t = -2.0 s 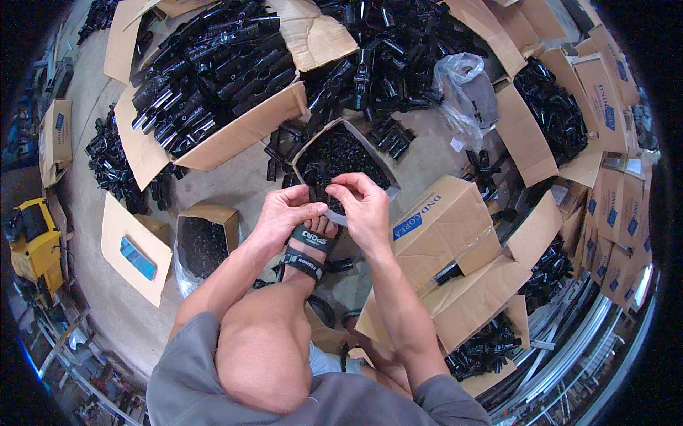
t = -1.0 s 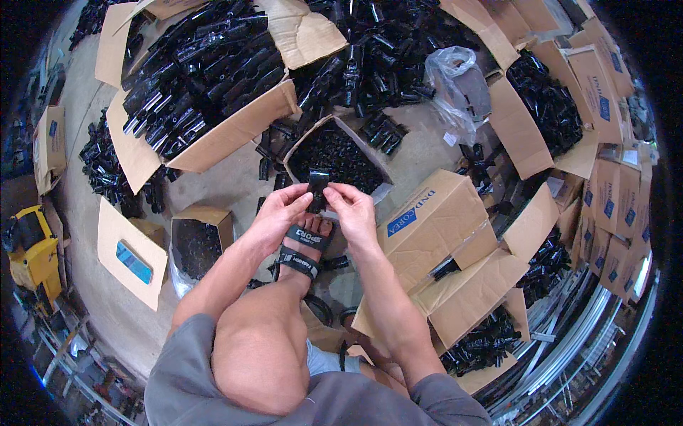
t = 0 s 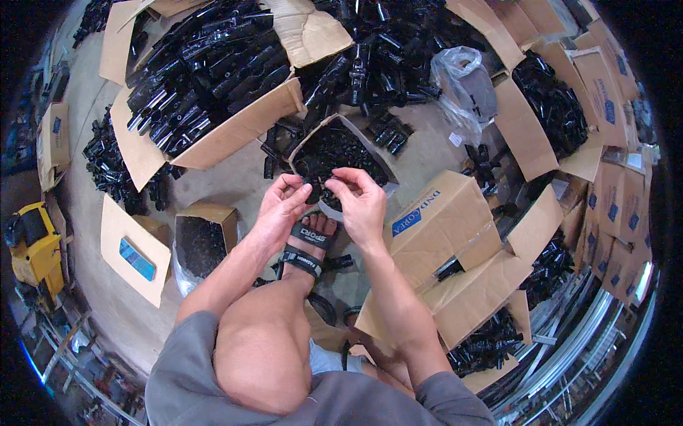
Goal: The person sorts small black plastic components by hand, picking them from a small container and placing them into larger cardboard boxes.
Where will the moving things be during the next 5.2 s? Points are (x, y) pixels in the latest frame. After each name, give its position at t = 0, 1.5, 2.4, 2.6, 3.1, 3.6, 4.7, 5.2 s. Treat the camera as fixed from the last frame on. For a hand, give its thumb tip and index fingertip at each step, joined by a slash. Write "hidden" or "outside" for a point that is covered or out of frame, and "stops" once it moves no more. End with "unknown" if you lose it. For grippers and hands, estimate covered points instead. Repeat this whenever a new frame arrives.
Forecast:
black metal pipe joint: (313, 186) (322, 192) (328, 192) (327, 189) (201, 183) hidden hidden hidden
black metal pipe joint: hidden hidden hidden hidden hidden (400, 137) (383, 173) (377, 190)
left hand: (309, 187)/(303, 182) (323, 190)/(314, 180) (328, 191)/(318, 183) (327, 191)/(317, 181) (203, 194)/(201, 192) (270, 171)/(273, 171) (374, 187)/(373, 171) (372, 201)/(376, 186)
right hand: (335, 179)/(338, 172) (335, 182)/(339, 187) (340, 184)/(342, 189) (338, 186)/(341, 190) (355, 184)/(348, 208) (401, 141)/(420, 150) (384, 181)/(394, 167) (384, 186)/(378, 178)

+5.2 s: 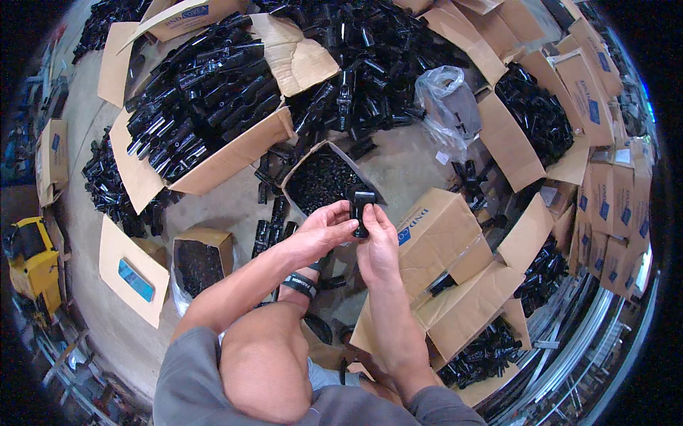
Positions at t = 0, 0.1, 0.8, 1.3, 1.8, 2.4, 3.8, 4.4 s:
black metal pipe joint: (363, 212) (358, 213) (354, 222) (350, 222) (348, 223) (335, 231) (298, 206) (308, 204)
left hand: (358, 222)/(361, 208) (356, 223)/(359, 209) (353, 238)/(349, 218) (349, 241)/(345, 220) (348, 241)/(345, 218) (334, 251)/(330, 237) (301, 222)/(297, 204) (308, 227)/(302, 204)
right hand: (368, 208)/(363, 200) (368, 206)/(372, 198) (359, 212)/(364, 196) (352, 218)/(359, 197) (351, 220)/(360, 196) (336, 233)/(338, 207) (314, 209)/(316, 202) (310, 218)/(315, 210)

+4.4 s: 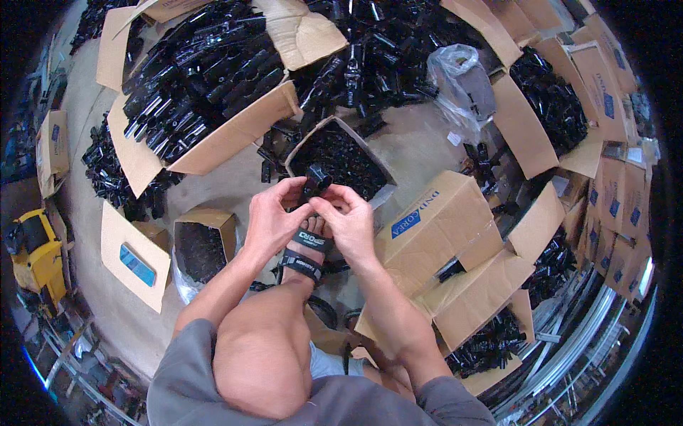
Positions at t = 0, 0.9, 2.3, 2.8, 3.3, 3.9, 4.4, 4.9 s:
black metal pipe joint: (314, 183) (311, 186) (316, 188) (314, 196) (317, 201) hidden hidden hidden
large cardboard box with crumpled flap: (205, 85) (205, 85) (205, 85) (205, 85) (205, 85) (205, 85) (197, 85) (191, 78)
left hand: (314, 207)/(308, 183) (306, 194)/(304, 186) (319, 202)/(305, 189) (315, 206)/(303, 194) (316, 217)/(307, 204) (152, 204)/(153, 197) (158, 159)/(148, 155) (159, 156)/(158, 153)
right hand: (316, 197)/(321, 189) (350, 162)/(356, 154) (327, 188)/(329, 192) (327, 192)/(334, 195) (330, 199)/(332, 210) (465, 255)/(454, 259) (449, 265)/(439, 262) (449, 272)/(446, 267)

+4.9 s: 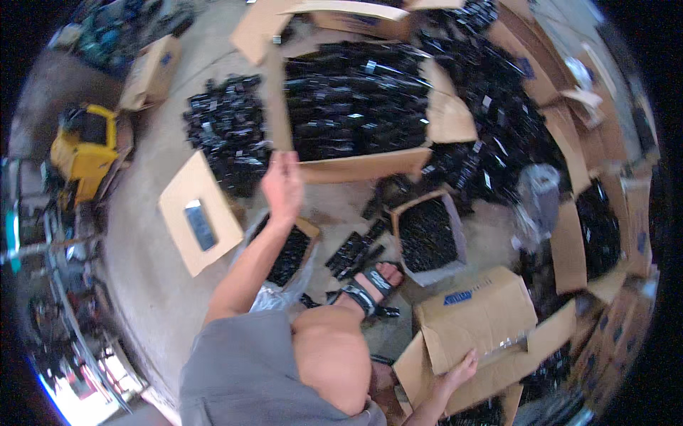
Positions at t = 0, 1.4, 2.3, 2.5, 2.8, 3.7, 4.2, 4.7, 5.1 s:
large cardboard box with crumpled flap: (354, 106) (420, 142) stops
stack of black metal clamp halves: hidden (437, 321) (426, 323) (435, 330) (529, 357) (473, 235) stops
left hand: (295, 154)/(292, 150) (423, 303)/(442, 296) (427, 305)/(442, 297) (429, 316)/(444, 309) (432, 363)/(453, 359) (424, 356)/(447, 358) (429, 329)/(435, 324) stops
right hand: (473, 351)/(471, 346) (432, 324)/(434, 332) (435, 312)/(443, 331) (450, 322)/(443, 322) (542, 356)/(537, 342) (563, 291)/(553, 284) (471, 340)/(486, 340) (518, 338)/(517, 336) (470, 338)/(483, 347)

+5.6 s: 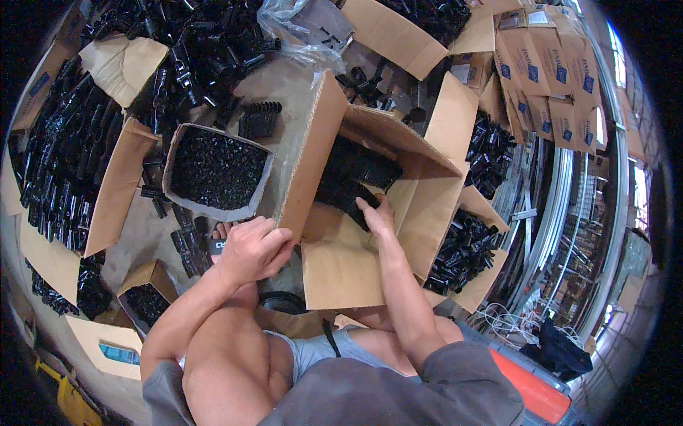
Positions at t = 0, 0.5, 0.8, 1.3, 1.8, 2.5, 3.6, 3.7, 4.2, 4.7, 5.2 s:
stack of black metal clamp halves: (361, 206) (361, 209) (361, 218) (367, 219) (417, 218) (245, 124) (235, 117) stops
stack of black metal clamp halves: (332, 191) (332, 191) (332, 191) (332, 191) hidden hidden (329, 193) (327, 193) (330, 196) (349, 207) (338, 203)
left hand: (287, 245)/(284, 238) (287, 243)/(284, 237) (287, 244)/(284, 237) (287, 243)/(285, 237) (332, 265)/(345, 253) (326, 271)/(337, 258) (289, 249)/(282, 242) (288, 248)/(282, 241) (291, 249)/(287, 242) (290, 247)/(288, 239) (298, 253)/(296, 246)
right hand: (357, 199)/(378, 195) (359, 204)/(380, 203) (358, 211)/(375, 206) (367, 213)/(381, 207) (458, 204)/(423, 162) (249, 114)/(275, 96) (339, 184)/(367, 187) (342, 186)/(373, 189) (334, 186)/(371, 187) (343, 200)/(380, 193) (332, 197)/(365, 192)

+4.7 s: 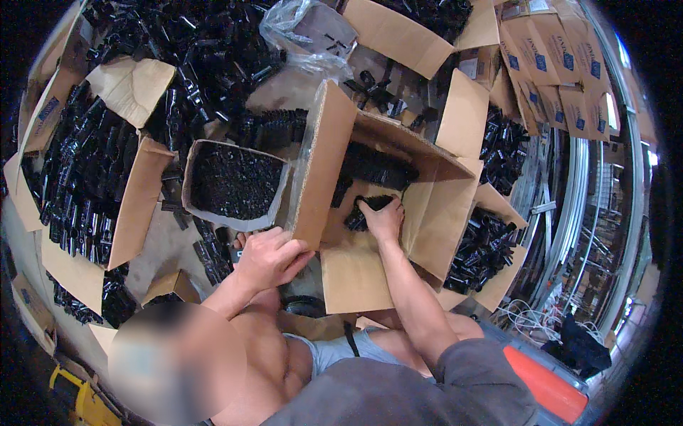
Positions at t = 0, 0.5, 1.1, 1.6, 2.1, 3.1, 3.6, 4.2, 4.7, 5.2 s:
cardboard box with blue logo: (379, 202) (385, 204) (385, 205) (392, 197) (388, 204) stops
stack of black metal clamp halves: (367, 211) (357, 207) (449, 226) (453, 160) (312, 121) (300, 137) stops
black metal pipe joint: hidden hidden hidden hidden hidden (300, 182) (238, 201) (263, 185) (255, 194) (255, 193)
left hand: (309, 254)/(306, 246) (317, 259)/(314, 252) (363, 285)/(386, 237) (357, 269)/(365, 230) (345, 251)/(344, 234) (293, 184)/(290, 162) (237, 201)/(244, 188) (263, 186)/(271, 189) (251, 192)/(263, 185) (252, 196)/(264, 193)
right hand: (361, 204)/(398, 195) (350, 202)/(382, 195) (464, 213)/(442, 198) (466, 150)/(452, 143) (307, 133)/(315, 106) (317, 161)/(308, 147) (304, 174)/(305, 176) (284, 199)/(274, 187) (275, 207)/(269, 199) (277, 204)/(275, 196)

